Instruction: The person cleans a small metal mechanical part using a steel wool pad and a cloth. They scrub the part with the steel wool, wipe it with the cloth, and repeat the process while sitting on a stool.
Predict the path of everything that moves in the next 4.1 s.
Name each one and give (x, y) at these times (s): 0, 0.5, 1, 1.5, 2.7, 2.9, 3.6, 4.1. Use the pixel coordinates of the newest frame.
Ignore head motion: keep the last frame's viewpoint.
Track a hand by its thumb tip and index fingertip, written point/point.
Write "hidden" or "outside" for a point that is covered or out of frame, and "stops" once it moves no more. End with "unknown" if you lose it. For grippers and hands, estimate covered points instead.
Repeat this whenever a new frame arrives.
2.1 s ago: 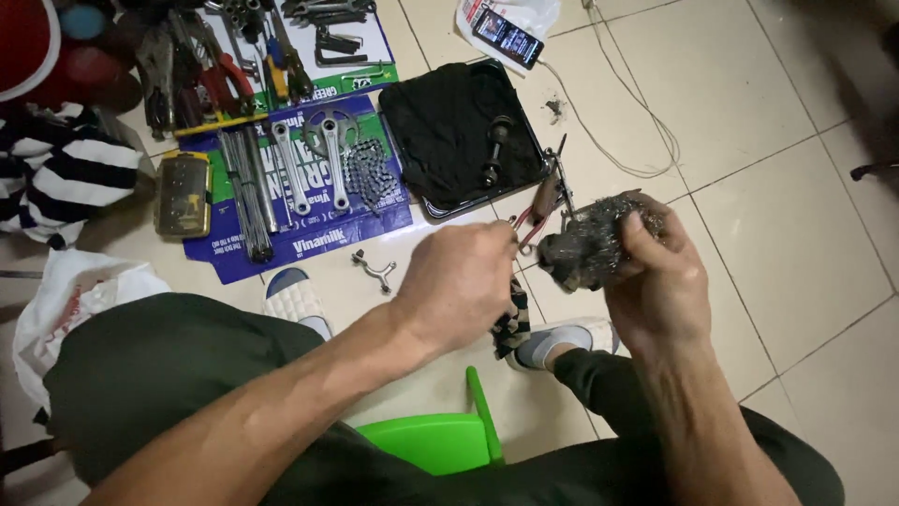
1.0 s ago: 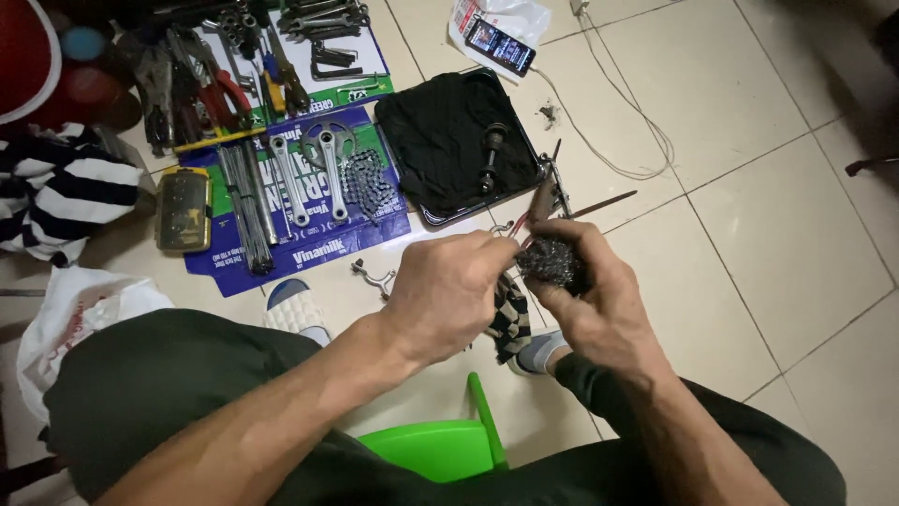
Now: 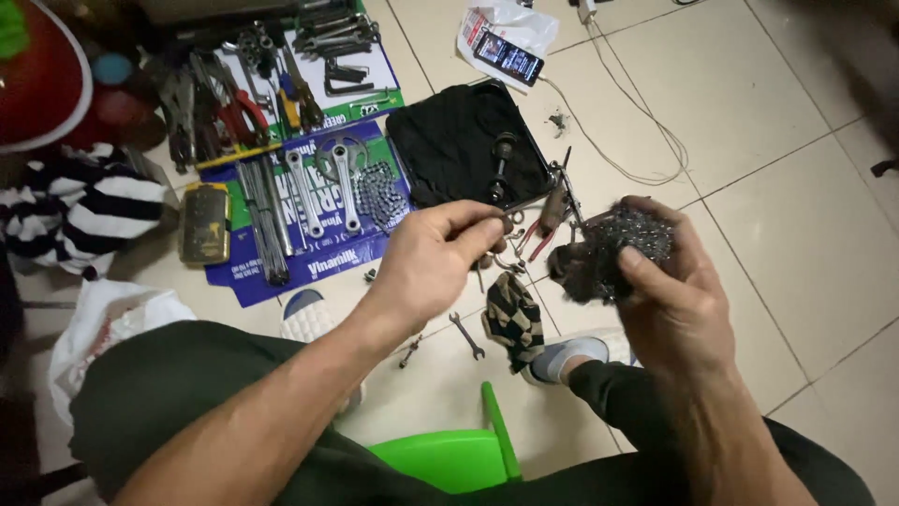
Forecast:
steel wool pad: (625, 246) (699, 256) (680, 236) (704, 222) (734, 264) hidden (659, 281) (638, 268)
small metal wire spring: (508, 225) (533, 249) (535, 254) hidden hidden hidden (548, 262) (539, 269)
left hand: (495, 232)/(509, 225) (524, 262)/(534, 255) (525, 275)/(544, 248) (538, 277)/(556, 247) (548, 286)/(544, 262) (541, 293)/(543, 274) (542, 270)/(540, 253) (539, 266)/(537, 251)
right hand: (622, 259)/(626, 197) (566, 281)/(561, 222) (578, 260)/(581, 193) (561, 265)/(572, 233) (553, 278)/(557, 253) (563, 297)/(566, 272) (569, 286)/(565, 241) (582, 268)/(588, 230)

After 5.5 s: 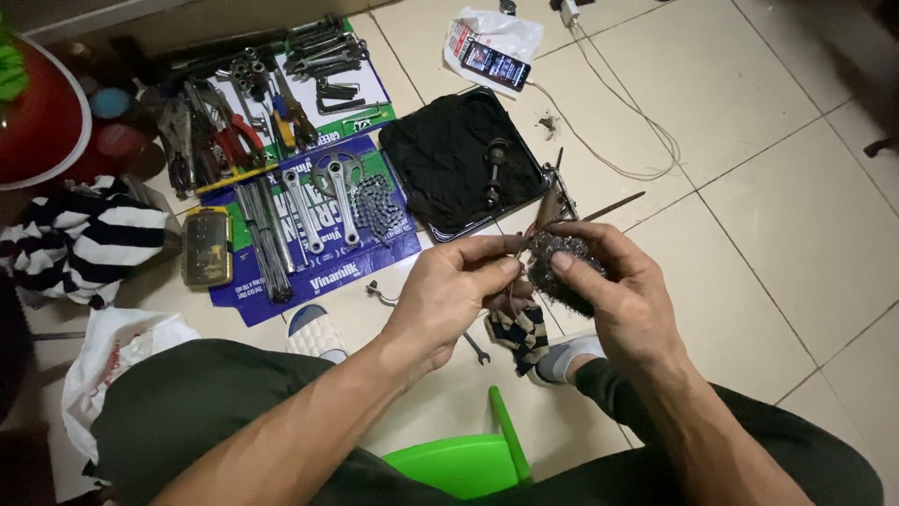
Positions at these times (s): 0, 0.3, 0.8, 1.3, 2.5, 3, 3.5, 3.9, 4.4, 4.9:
steel wool pad: (565, 270) (568, 279) (559, 252) (488, 314) (469, 354) stops
small metal wire spring: (517, 267) (520, 271) (513, 251) (489, 230) (495, 238) (500, 204) (511, 214) (521, 222) (535, 232) (523, 248)
black and tan checkered cloth: hidden hidden hidden (576, 255) (578, 246) (670, 195) (537, 259) (556, 295) (568, 281) (562, 298)
left hand: (516, 264)/(520, 243) (516, 267)/(519, 242) (504, 255)/(503, 239) (482, 235)/(487, 219) (485, 242)/(495, 238) (478, 217)/(484, 195) (509, 256)/(534, 233) (524, 258)/(545, 240) (518, 243)/(535, 223) (522, 261)/(538, 247)
right hand: (547, 265)/(551, 224) (541, 280)/(544, 236) (528, 258)/(539, 227) (484, 333)/(486, 311) (624, 266)/(619, 262) (778, 198)/(766, 184) (568, 281)/(578, 227) (613, 274)/(618, 263) (582, 280)/(578, 226) (578, 293)/(578, 261)

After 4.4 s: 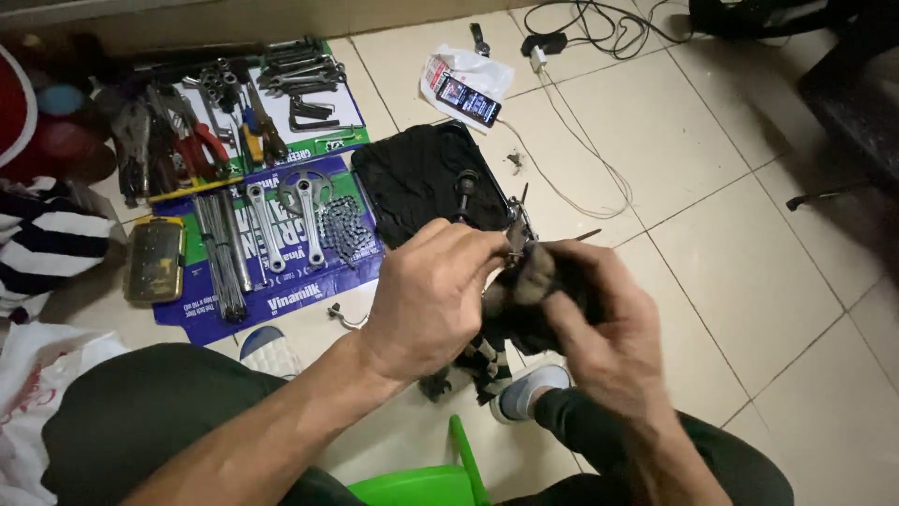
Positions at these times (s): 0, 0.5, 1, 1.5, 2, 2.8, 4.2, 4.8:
small metal wire spring: (508, 253) (496, 268) (486, 280) hidden hidden hidden hidden hidden
black and tan checkered cloth: (539, 298) (534, 313) (553, 282) (550, 292) (557, 291) (570, 284) (577, 279) (568, 282)
left hand: (492, 262)/(510, 244) (494, 280)/(509, 268) (490, 257)/(502, 248) (521, 307)/(524, 296) (525, 303)/(528, 287) (527, 304)/(539, 302) (529, 298)/(532, 302) (523, 315)/(535, 310)
right hand: (548, 301)/(546, 251) (544, 314)/(546, 283) (568, 286)/(575, 239) (554, 270)/(572, 254) (548, 289)/(579, 255) (551, 295)/(565, 245) (540, 282)/(555, 251) (557, 274)/(571, 230)

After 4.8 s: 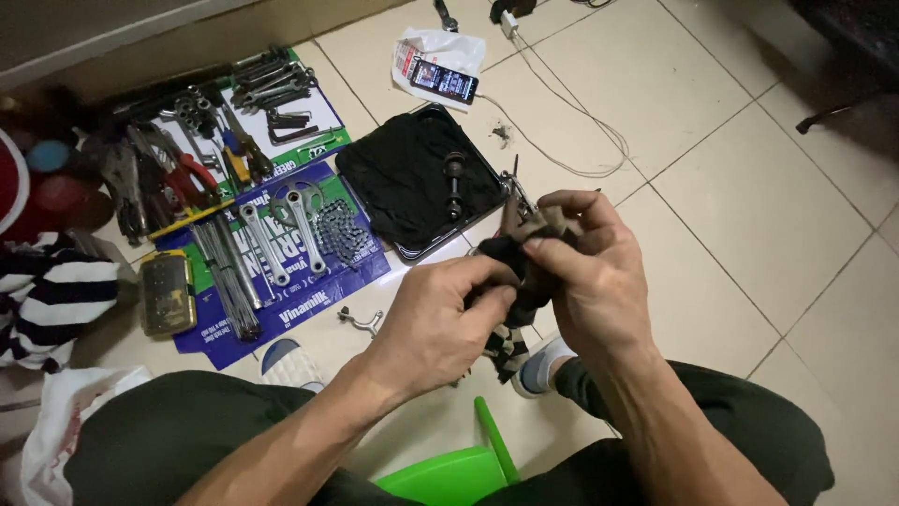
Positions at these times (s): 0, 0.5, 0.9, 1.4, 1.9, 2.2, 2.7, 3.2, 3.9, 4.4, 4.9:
small metal wire spring: hidden (520, 259) (512, 250) (500, 237) (508, 254) (507, 251) (504, 247) hidden hidden (490, 251) hidden
black and tan checkered cloth: (531, 261) (541, 278) (522, 305) (536, 280) (541, 283) (570, 270) (538, 280) (541, 258) (537, 263) (556, 261) (523, 271)
left hand: (504, 299)/(519, 291) (511, 275)/(515, 262) (506, 246)/(502, 210) (491, 237)/(495, 229) (500, 260)/(507, 253) (468, 227)/(476, 219) (499, 250)/(505, 237) (500, 262)/(504, 253) (492, 263)/(501, 257) (480, 246)/(484, 233) (507, 262)/(506, 247)
right hand: (538, 251)/(546, 202) (555, 262)/(554, 209) (530, 293)/(526, 228) (561, 273)/(556, 228) (532, 285)/(532, 242) (581, 266)/(594, 216) (545, 274)/(553, 234) (521, 243)/(533, 207) (522, 254)/(521, 219) (618, 210)/(628, 182) (529, 254)/(534, 228)

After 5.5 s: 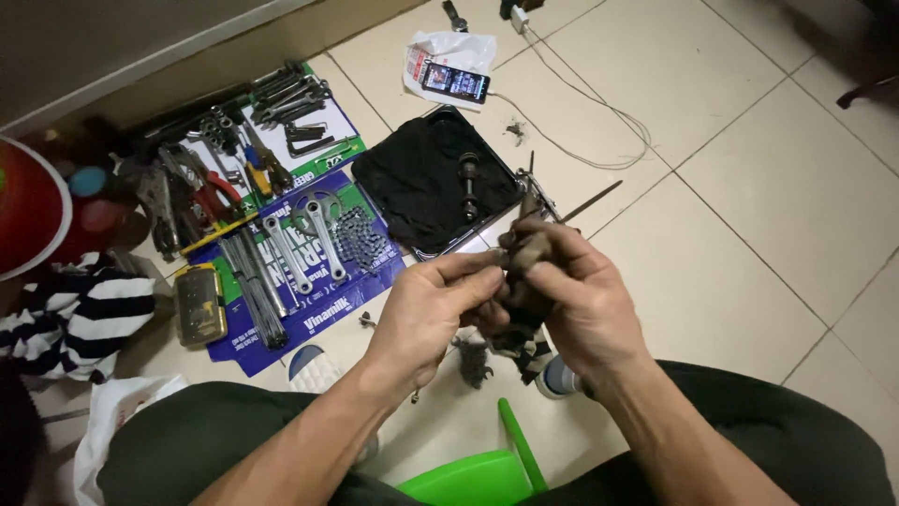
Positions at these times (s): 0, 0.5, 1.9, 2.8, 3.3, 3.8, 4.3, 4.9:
small metal wire spring: hidden (516, 290) hidden (418, 347) (425, 348) stops
black and tan checkered cloth: (525, 284) (534, 295) (571, 294) (549, 266) stops
left hand: (497, 275)/(500, 262) (504, 288)/(517, 284) (393, 286)/(395, 281) (405, 374)/(408, 373) (427, 377)/(404, 374) (416, 312)/(413, 312) (429, 294)/(426, 286) (430, 298)/(424, 294)
right hand: (532, 268)/(531, 228) (538, 272)/(529, 251) (579, 244)/(564, 221) (509, 287)/(509, 254) (530, 280)/(532, 241) (527, 285)/(528, 251) (513, 307)/(506, 274) (510, 323)/(499, 298)

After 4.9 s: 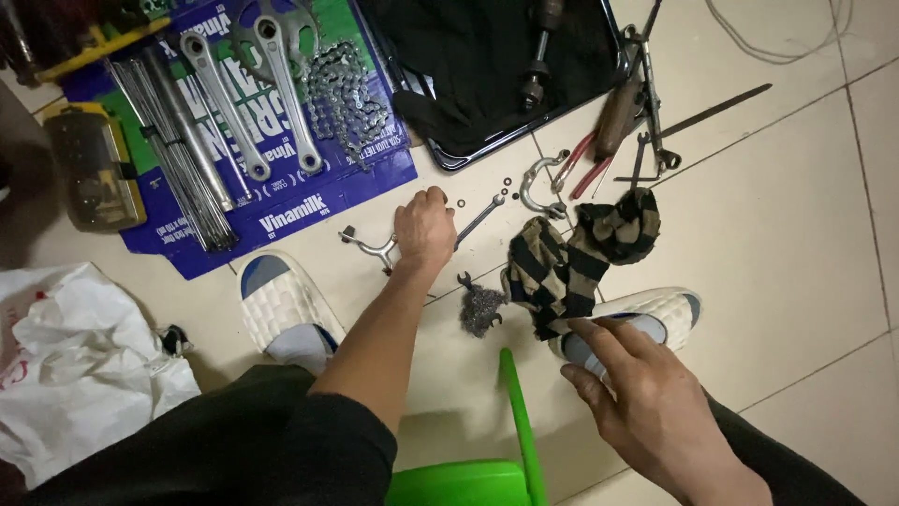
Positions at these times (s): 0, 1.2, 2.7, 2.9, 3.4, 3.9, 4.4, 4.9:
steel wool pad: (480, 309) (480, 309) (564, 370) outside outside outside outside outside
small metal washer: (449, 209) (452, 212) (514, 316) (560, 466) outside outside outside outside
left hand: (448, 212)/(441, 204) (449, 219)/(452, 214) (495, 338)/(511, 295) (528, 499)/(553, 439) outside outside outside outside
right hand: (575, 377)/(568, 325) (559, 368)/(559, 326) (527, 415)/(507, 373) outside outside outside outside outside

